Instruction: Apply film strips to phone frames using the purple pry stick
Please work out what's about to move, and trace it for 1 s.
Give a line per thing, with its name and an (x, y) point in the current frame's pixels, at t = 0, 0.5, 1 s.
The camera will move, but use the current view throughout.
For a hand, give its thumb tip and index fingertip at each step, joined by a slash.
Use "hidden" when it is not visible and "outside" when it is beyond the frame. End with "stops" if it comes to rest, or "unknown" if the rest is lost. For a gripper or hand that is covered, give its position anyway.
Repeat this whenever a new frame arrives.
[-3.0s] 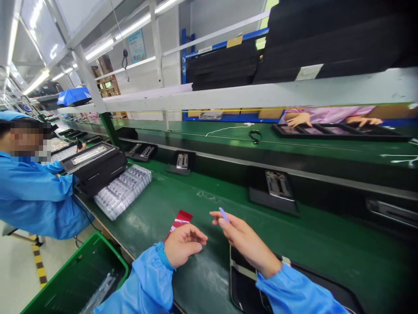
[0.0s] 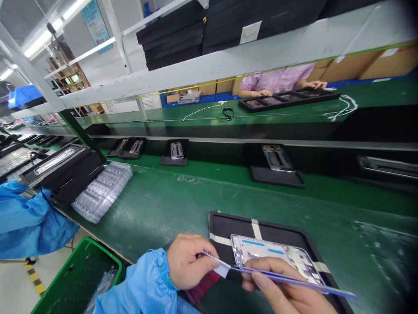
red film sheet with white end: (208, 279) (206, 279) (193, 263)
left hand: (221, 262)/(219, 261) (219, 262)/(219, 262) (202, 237)/(202, 236)

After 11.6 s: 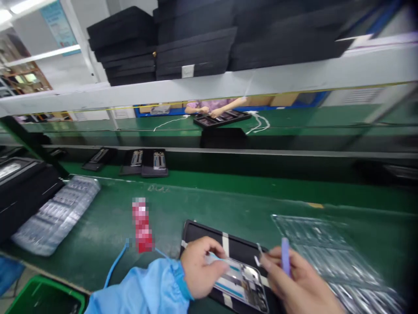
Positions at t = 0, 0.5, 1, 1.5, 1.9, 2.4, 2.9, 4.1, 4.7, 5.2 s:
purple pry stick: (285, 256) (268, 286) outside (230, 269) (228, 270) (228, 269) (228, 262) (229, 270) (226, 266) (229, 275)
silver phone frame: (235, 281) (229, 276) (232, 275) (226, 277) stops
left hand: (224, 266)/(223, 255) (231, 274)/(219, 256) (234, 274)/(227, 258) (217, 260)/(220, 248) (217, 259)/(219, 248) (216, 259)/(219, 249) (215, 256)/(218, 247) (216, 260)/(218, 249) stops

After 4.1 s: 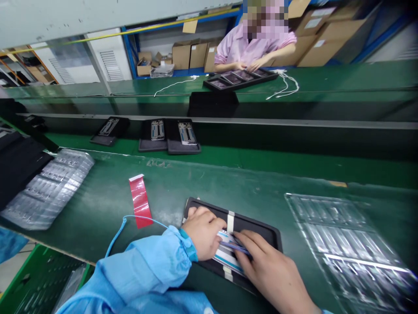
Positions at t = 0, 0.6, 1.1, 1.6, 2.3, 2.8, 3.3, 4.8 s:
purple pry stick: (235, 248) (231, 243) (233, 251) (243, 252) (259, 252) (258, 223) (257, 199) (163, 267)
red film sheet with white end: (140, 201) (140, 201) (140, 201) (140, 201) (140, 201) (140, 201) (140, 201) (136, 217)
black tray with white tape: (230, 244) (230, 244) (230, 244) (230, 244) (230, 244) (230, 244) (270, 177) (380, 158)
silver phone frame: (230, 253) (230, 253) (230, 253) (230, 253) (230, 253) (230, 253) (266, 180) (388, 154)
left hand: (221, 238)/(225, 227) (221, 238)/(224, 228) (223, 240)/(226, 228) (222, 240)/(225, 230) (223, 239)/(225, 231) (194, 224)/(199, 213) (181, 208)/(181, 196) (131, 193)/(136, 192)

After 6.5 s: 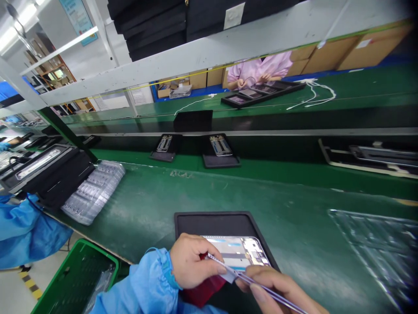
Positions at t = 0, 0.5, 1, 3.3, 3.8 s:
red film sheet with white end: (209, 283) (210, 284) (188, 268) (159, 219) (159, 219)
left hand: (230, 271)/(224, 264) (230, 267)/(224, 263) (197, 233)/(197, 228) (211, 231)/(220, 227) (231, 244)/(246, 243)

